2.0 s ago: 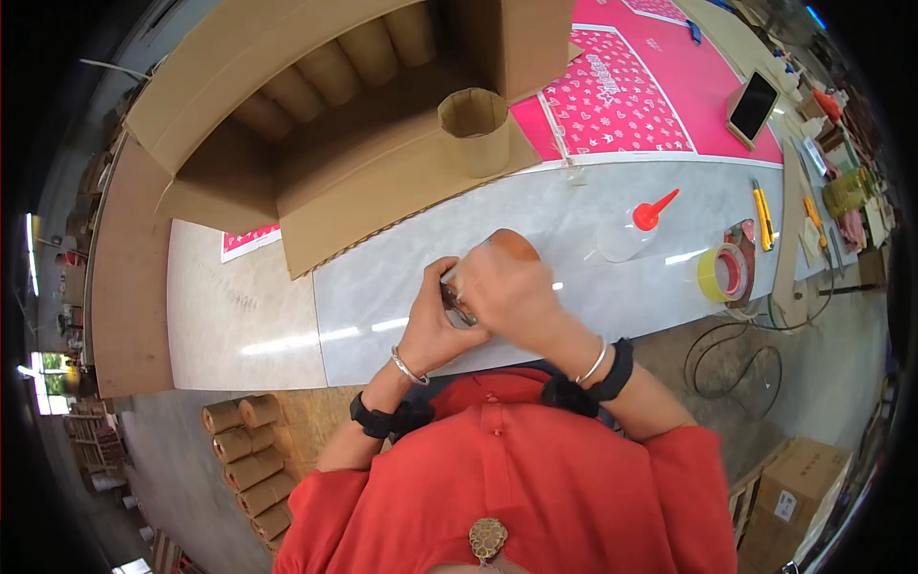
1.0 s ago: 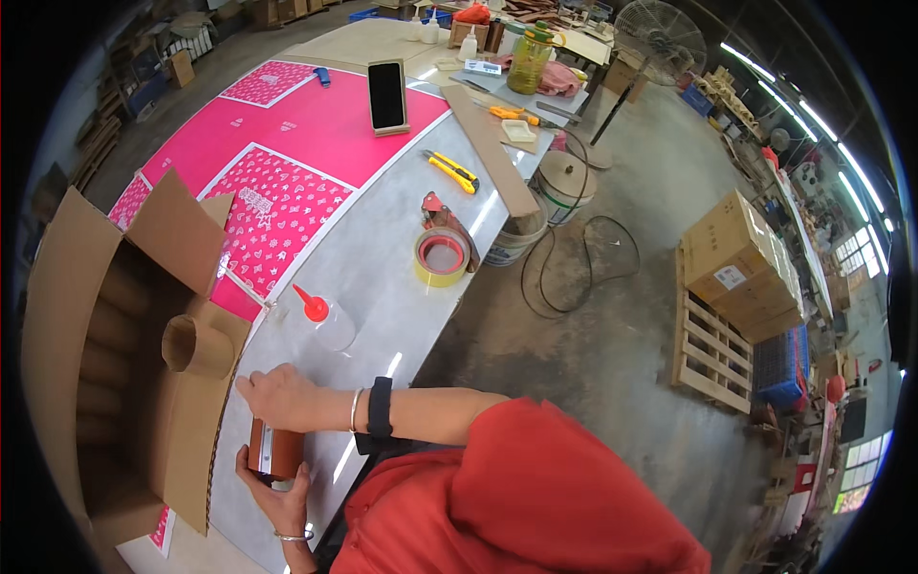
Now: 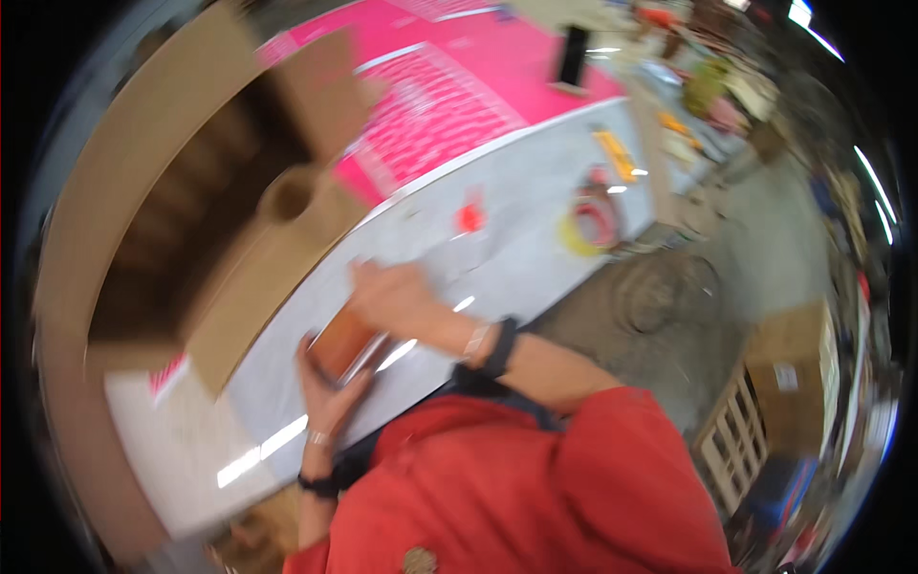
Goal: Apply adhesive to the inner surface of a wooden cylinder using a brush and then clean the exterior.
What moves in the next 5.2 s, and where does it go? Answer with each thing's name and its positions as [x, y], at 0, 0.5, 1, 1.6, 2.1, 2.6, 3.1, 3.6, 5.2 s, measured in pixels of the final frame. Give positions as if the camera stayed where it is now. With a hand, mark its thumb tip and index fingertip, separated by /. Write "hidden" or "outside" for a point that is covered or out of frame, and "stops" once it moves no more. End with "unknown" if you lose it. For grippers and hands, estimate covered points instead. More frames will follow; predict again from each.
wooden cylinder with metal brackets: [349, 342] [377, 343] [377, 329] [349, 356] [356, 343] [360, 340] [360, 335] [352, 335] [391, 335]
stained white cloth: hidden hidden [419, 315] [388, 315] [358, 314] [383, 328] [360, 367] [338, 377] [387, 264]
left hand: [367, 373]/[309, 333] [391, 380]/[334, 342] [399, 362]/[356, 302] [391, 375]/[333, 325] [393, 366]/[331, 320] [395, 363]/[332, 319] [388, 354]/[331, 317] [379, 357]/[325, 324] [274, 257]/[267, 224]
right hand: [361, 292]/[364, 282] [401, 270]/[409, 265] [405, 298]/[413, 297] [323, 339]/[321, 335] [352, 321]/[353, 315] [372, 327]/[379, 326] [366, 376]/[366, 375] [346, 386]/[342, 383] [411, 301]/[383, 302]

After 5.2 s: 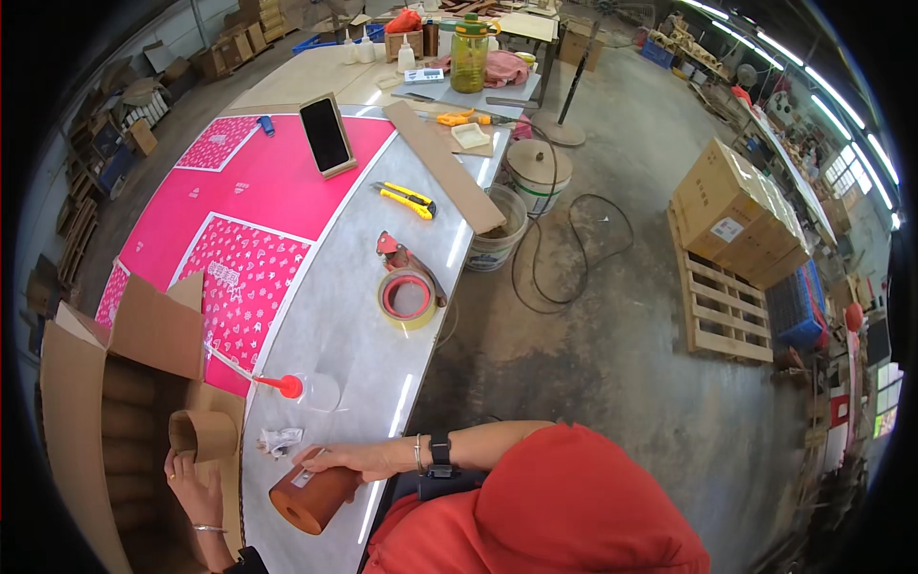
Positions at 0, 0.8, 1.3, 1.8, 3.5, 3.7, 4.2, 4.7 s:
wooden cylinder with metal brackets: [314, 491] [316, 483] [296, 505] [301, 502] [249, 522] outside [254, 570] [247, 568]
brown cardboard sleeve: [204, 435] [263, 522] [274, 548] [290, 547] [284, 533] outside outside [268, 573]
left hand: [212, 472]/[191, 450] [253, 547]/[247, 537] [266, 561]/[267, 546] [309, 561]/[292, 536] [273, 542]/[271, 528] outside/[240, 555] [255, 559]/[250, 539] [255, 556]/[253, 542]
right hand: [305, 463]/[297, 467] [323, 460]/[312, 439] [303, 490]/[290, 455] [302, 491]/[291, 451] [276, 523]/[231, 485] outside/[236, 564] [258, 548]/[254, 521] [263, 545]/[256, 538]

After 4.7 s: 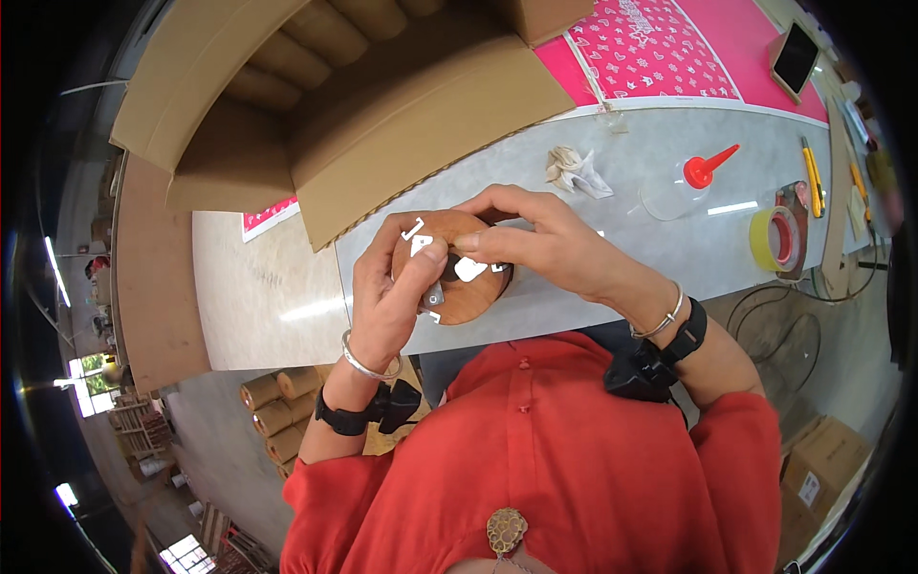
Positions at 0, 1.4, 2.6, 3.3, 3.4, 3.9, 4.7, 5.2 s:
wooden cylinder with metal brackets: [452, 267] [497, 249] [269, 394] stops
brown cardboard sleeve: [449, 291] [508, 255] [284, 391] stops
wooden cylinder with metal brackets: hidden hidden hidden hidden hidden hidden [447, 20] [459, 236]
brown cardboard sleeve: hidden hidden hidden hidden hidden hidden [446, 47] [468, 253]
left hand: [432, 245]/[436, 224] [530, 306]/[447, 235] [287, 376]/[279, 403] [278, 398]/[269, 402] [274, 381]/[262, 380] [343, 308]/[326, 297] [335, 308]/[329, 301] [423, 258]/[417, 270]
right hand: [468, 246]/[451, 226] [502, 228]/[491, 220] [461, 316]/[435, 292] [434, 316]/[420, 300] [434, 263]/[421, 246] outside [478, 42]/[478, 32] [504, 260]/[510, 245]

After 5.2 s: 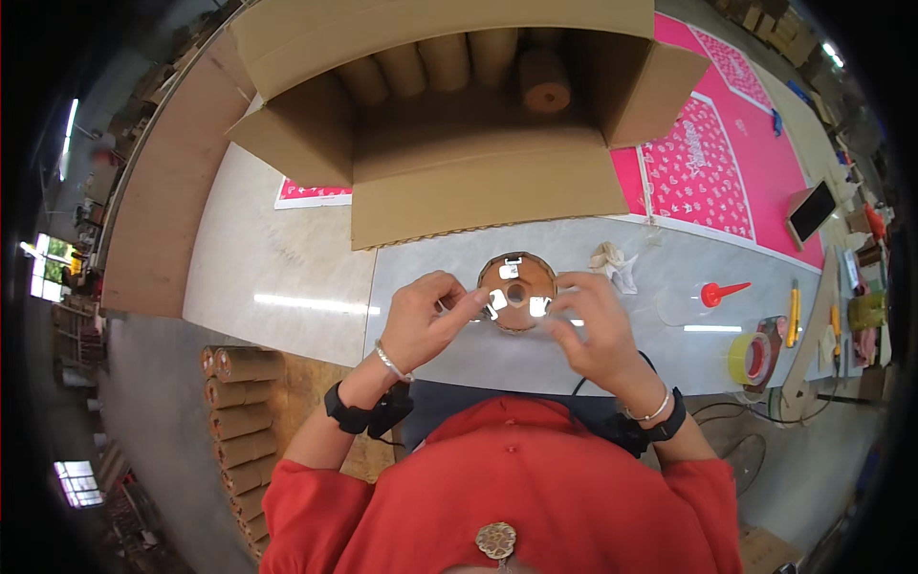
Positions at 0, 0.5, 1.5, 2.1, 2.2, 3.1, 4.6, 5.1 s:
stained white cloth: [614, 265] [614, 265] [614, 265] [615, 261] [619, 267] [489, 285] [528, 268] [588, 302]
wooden cylinder with metal brackets: [516, 288] [517, 298] [528, 297] [525, 298] [525, 297] [511, 313] [524, 302] [530, 299]
brown cardboard sleeve: [516, 306] [515, 304] [552, 171] stops
left hand: [476, 296]/[462, 305] [471, 287]/[451, 301] [544, 313]/[525, 265] [541, 348]/[498, 255] [542, 347]/[502, 260] [547, 339]/[522, 274] [544, 337]/[512, 267] [543, 339]/[511, 267]
right hand: [549, 321]/[561, 310] [555, 299]/[565, 310] [602, 184]/[605, 201] [616, 268]/[617, 248] [618, 274]/[616, 252] [512, 300]/[495, 291] [531, 297]/[528, 277] [603, 308]/[586, 296]

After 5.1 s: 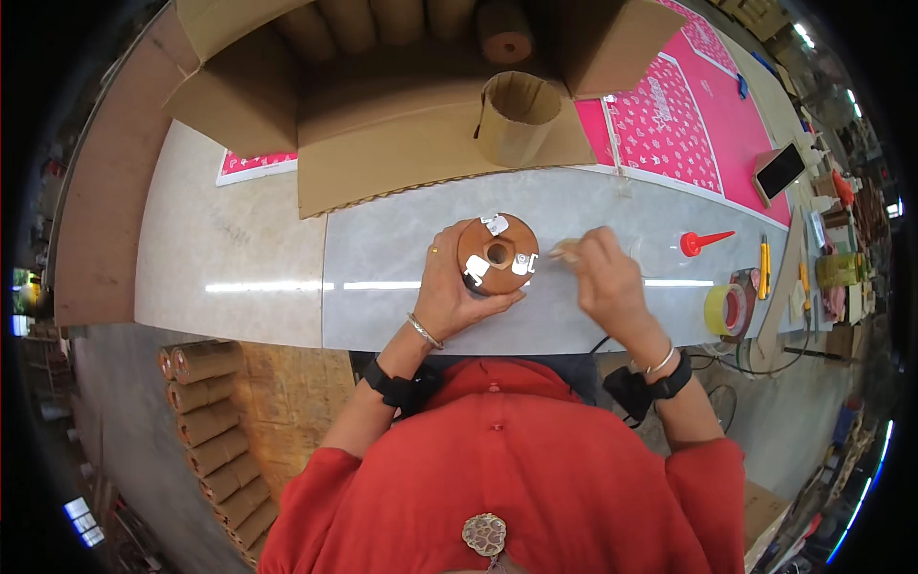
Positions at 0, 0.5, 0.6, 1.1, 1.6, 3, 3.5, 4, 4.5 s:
stained white cloth: [565, 254] [551, 197] [508, 234] [610, 268] [583, 222] [545, 258] [586, 231] [528, 260] [603, 241]
wooden cylinder with metal brackets: [498, 255] [492, 256] [486, 259] [494, 254] [502, 253] [496, 275] [510, 272] [492, 282] [511, 269]
left hand: [515, 298]/[475, 222] [512, 297]/[473, 225] [510, 298]/[471, 224] [501, 302]/[487, 209] [499, 304]/[463, 223] [522, 310]/[472, 238] [520, 311]/[477, 241] [514, 310]/[481, 251] [508, 312]/[477, 237]
right hand: [579, 261]/[561, 248] [549, 209]/[539, 200] [525, 236]/[512, 231] [591, 261]/[589, 257] [553, 224]/[549, 205] [534, 259]/[532, 250] [553, 248]/[555, 235] [518, 276]/[506, 254] [578, 246]/[572, 229]

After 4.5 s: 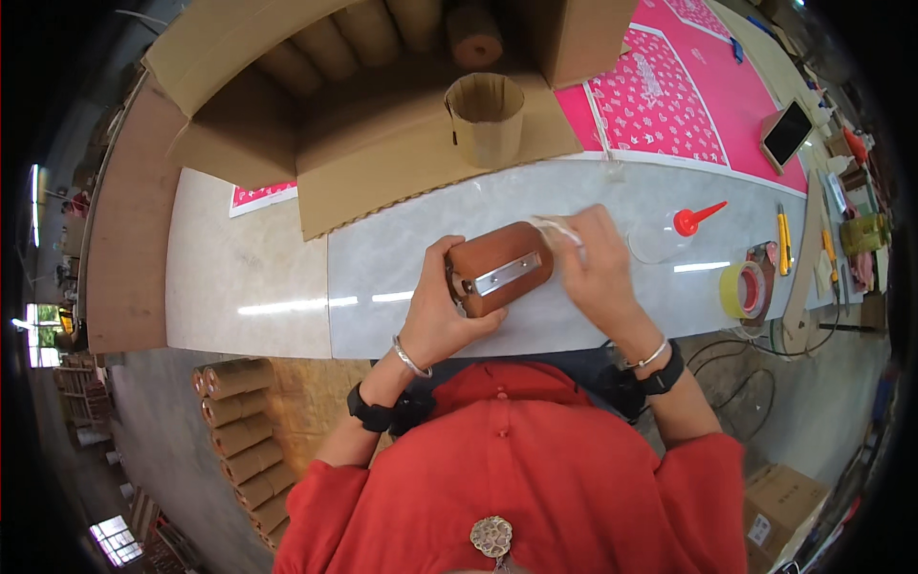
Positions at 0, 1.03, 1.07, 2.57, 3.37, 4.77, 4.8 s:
stained white cloth: [556, 230] [510, 231] [533, 219] [556, 230] [523, 242] [451, 286] [437, 276]
wooden cylinder with metal brackets: [499, 268] [492, 271] [500, 269] [520, 271] [515, 293] [499, 248] [502, 244]
left hand: [501, 312]/[462, 241] [508, 303]/[468, 242] [511, 303]/[474, 246] [522, 310]/[490, 240] [500, 319]/[504, 273] [516, 288]/[480, 222] [516, 289]/[483, 224]
right hand: [557, 238]/[548, 221] [508, 271]/[494, 248] [524, 250]/[513, 229] [554, 245]/[553, 232] [530, 263]/[528, 249] [477, 281]/[475, 273] [463, 294]/[459, 288]

